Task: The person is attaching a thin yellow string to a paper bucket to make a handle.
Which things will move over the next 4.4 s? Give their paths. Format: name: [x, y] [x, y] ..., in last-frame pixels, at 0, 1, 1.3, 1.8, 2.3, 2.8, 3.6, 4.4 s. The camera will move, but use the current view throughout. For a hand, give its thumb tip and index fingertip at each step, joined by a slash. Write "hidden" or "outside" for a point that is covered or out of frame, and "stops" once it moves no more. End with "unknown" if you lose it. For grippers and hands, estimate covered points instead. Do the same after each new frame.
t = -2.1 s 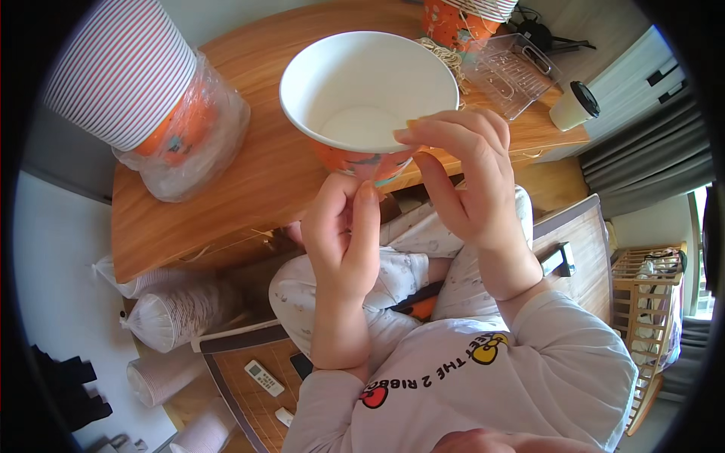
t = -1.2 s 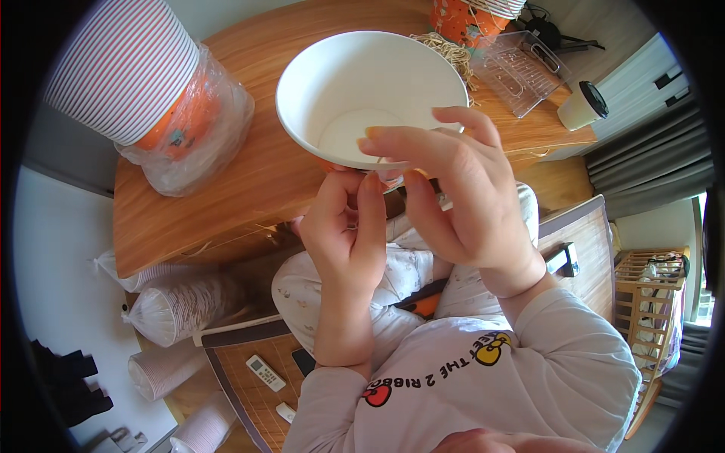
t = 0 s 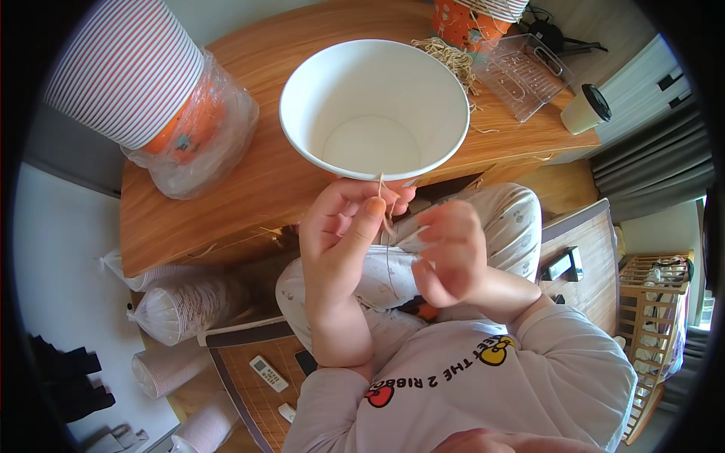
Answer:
orange paper bucket with white inside: [375, 113] [364, 103] stops
thin yellow string: [385, 221] [390, 197] [380, 182] [381, 183] [381, 189] [381, 183] [371, 176] [364, 185]
left hand: [377, 202]/[385, 194] [384, 189]/[372, 181] [377, 196]/[365, 182] [382, 193]/[369, 182] [387, 215]/[384, 183] [379, 201]/[374, 184] [365, 198]/[355, 189] [365, 197]/[353, 190]
right hand: [406, 260]/[418, 245] [400, 251]/[398, 243] [406, 226]/[406, 209] [397, 204]/[403, 190] [387, 212]/[395, 199] [389, 204]/[399, 190] [372, 195]/[374, 175] [379, 186]/[375, 170]

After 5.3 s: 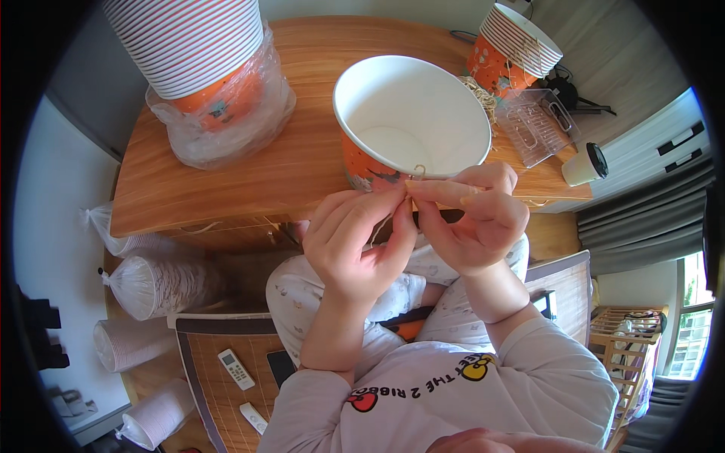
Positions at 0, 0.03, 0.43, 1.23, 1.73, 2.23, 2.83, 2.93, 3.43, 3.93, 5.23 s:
thin yellow string: [412, 185] [413, 185] [412, 187] [413, 194] [416, 194] [420, 198] [418, 195] [419, 195] [418, 199] stops
left hand: [399, 203]/[398, 192] [400, 203]/[398, 193] [402, 207]/[397, 200] [401, 202]/[399, 198] [406, 202]/[402, 198] [410, 205]/[405, 201] [407, 203]/[405, 198] [408, 203]/[404, 199] [407, 197]/[411, 186] [412, 201]/[411, 191] [411, 209]/[410, 207]
right hand: [417, 198]/[419, 188] [417, 197]/[421, 188] [416, 198]/[420, 186] [418, 197]/[447, 196] [427, 198]/[463, 204] [432, 198]/[468, 207] [434, 200]/[478, 205] [434, 201]/[478, 205] [430, 205]/[467, 204] [420, 203]/[454, 201] [418, 223]/[457, 208]

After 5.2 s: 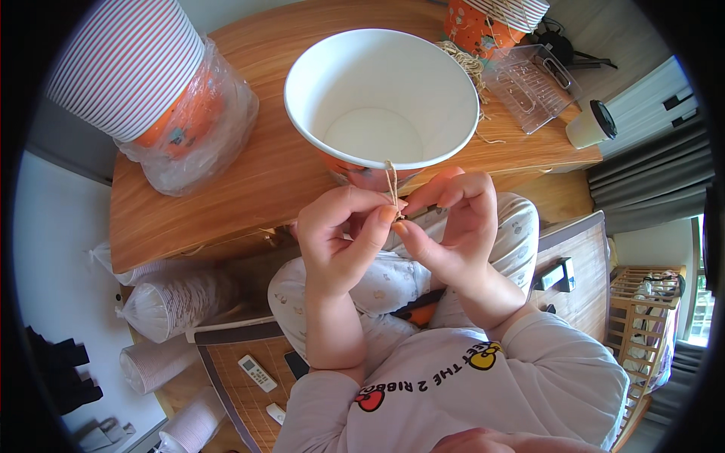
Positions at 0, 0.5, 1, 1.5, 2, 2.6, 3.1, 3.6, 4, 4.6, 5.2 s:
orange paper bucket with white inside: [381, 106] [382, 108] [380, 109] [380, 107] [385, 110] [385, 110] [387, 115] [434, 158] [451, 185] [467, 209] [457, 201]
thin yellow string: [394, 198] [394, 205] [399, 204] [394, 204] [392, 207] [392, 202] [385, 232] [408, 250] [427, 292] [474, 326] [469, 317]
left hand: [390, 208]/[389, 205] [385, 208]/[385, 203] [394, 202]/[397, 200] [386, 204]/[390, 201] [377, 203]/[384, 200] [392, 216]/[395, 206] [380, 208]/[380, 193] [406, 265]/[396, 262] [415, 302]/[406, 305] [460, 332]/[468, 330] [453, 319]/[460, 320]
right hand: [400, 223]/[443, 201] [402, 223]/[437, 199] [409, 223]/[440, 197] [406, 222]/[433, 203] [405, 223]/[430, 207] [398, 244]/[429, 221] [389, 253]/[402, 252] [522, 141]/[506, 104] [515, 141]/[502, 114] [528, 151]/[527, 145] [512, 140]/[510, 131]

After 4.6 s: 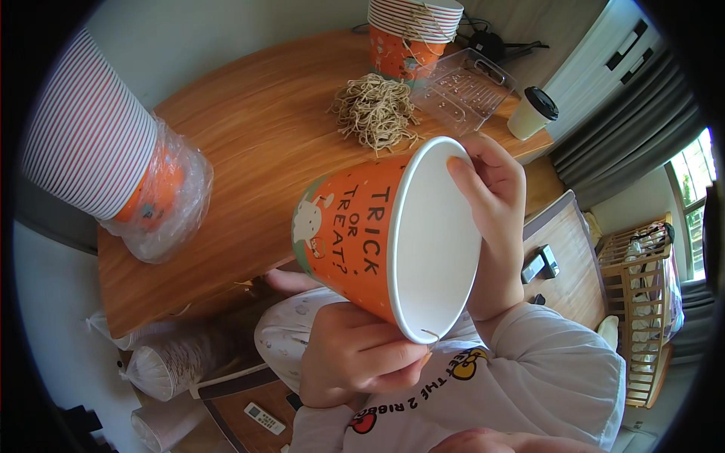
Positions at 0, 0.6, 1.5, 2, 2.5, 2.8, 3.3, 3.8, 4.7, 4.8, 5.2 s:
orange paper bucket with white inside: [391, 236] [383, 230] [377, 220] [323, 276] [317, 274] [314, 272] [308, 273] [307, 269] [325, 276] [326, 282] [334, 214]
thin yellow string: [431, 337] [424, 330] [288, 272] [221, 296] [217, 292] [216, 291] [209, 296] [212, 289] [223, 284] [224, 288] [252, 295]
left hand: [421, 346]/[424, 343] [411, 335]/[414, 335] [274, 282]/[284, 285] [204, 322]/[223, 284] [205, 308]/[217, 288] [210, 315]/[204, 281] [202, 317]/[204, 285] [198, 307]/[210, 271] [211, 309]/[210, 276] [206, 304]/[212, 280] [239, 306]/[253, 299]
right hand: [452, 163]/[450, 157] [436, 156]/[433, 148] [487, 73]/[466, 66] [498, 101]/[495, 93] [477, 159]/[475, 152] [499, 124]/[497, 115] [472, 155]/[466, 145] [473, 182]/[470, 167] [496, 100]/[495, 93] [500, 117]/[499, 109] [405, 293]/[399, 261]

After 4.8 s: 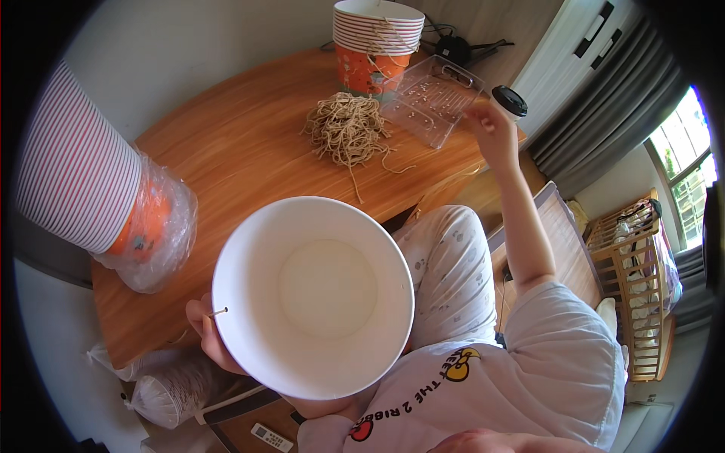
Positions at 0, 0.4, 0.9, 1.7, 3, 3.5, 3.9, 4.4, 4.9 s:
orange paper bucket with white inside: [313, 298] [309, 233] [310, 213] [287, 209] [353, 278] [346, 252] [339, 182] [358, 150] [352, 153]
thin yellow string: [216, 313] [242, 316] [261, 316] [311, 293] [348, 296] [349, 260] [352, 193] [368, 171] [354, 207]
left hand: [200, 329]/[204, 305] [231, 327]/[243, 320] [248, 334]/[259, 318] [251, 315]/[266, 307] [241, 293]/[256, 302] [224, 309]/[241, 284] [354, 332]/[353, 327] [340, 275]/[379, 240] [215, 286]/[243, 288]
right hand: [469, 119]/[467, 112] [391, 301]/[382, 271] [368, 342]/[350, 309] [410, 343]/[413, 335] [475, 255]/[477, 242] [465, 238]/[466, 226] [425, 259]/[428, 249] [373, 289]/[382, 280] [370, 290]/[377, 287]

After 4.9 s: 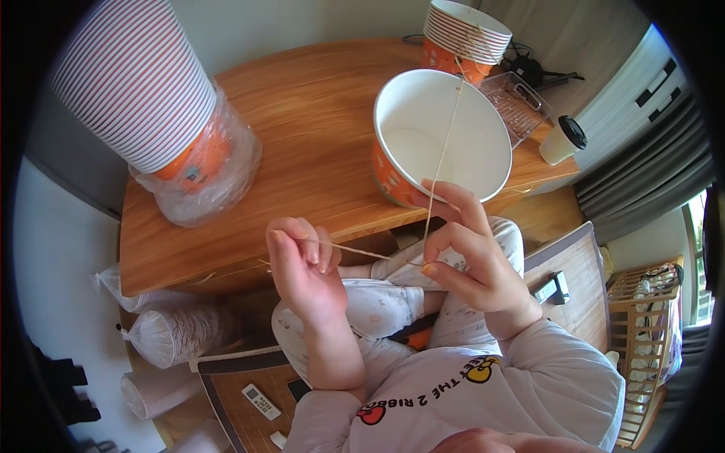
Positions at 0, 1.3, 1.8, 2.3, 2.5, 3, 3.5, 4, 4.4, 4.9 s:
orange paper bucket with white inside: [438, 139] [413, 155] [413, 155] [413, 155] [413, 155] [418, 159] [408, 171] stops
thin yellow string: [434, 187] [452, 157] [460, 159] [462, 160] [463, 161] [443, 160] [428, 170] stops
left hand: [274, 230]/[303, 238] [418, 244]/[382, 221] [439, 254]/[418, 247] [434, 253]/[420, 260] [435, 253]/[417, 256] [414, 240]/[389, 233] [406, 244]/[375, 237] [405, 243]/[373, 237] [404, 236]/[373, 234] [399, 234]/[374, 229]
right hand: [427, 268]/[435, 267] [502, 202]/[505, 189] [446, 263]/[459, 226] [452, 258]/[480, 215] [453, 251]/[485, 187] [447, 214]/[442, 199] [426, 237]/[424, 224] [428, 239]/[425, 226] [443, 232]/[434, 211] [425, 241]/[400, 211]

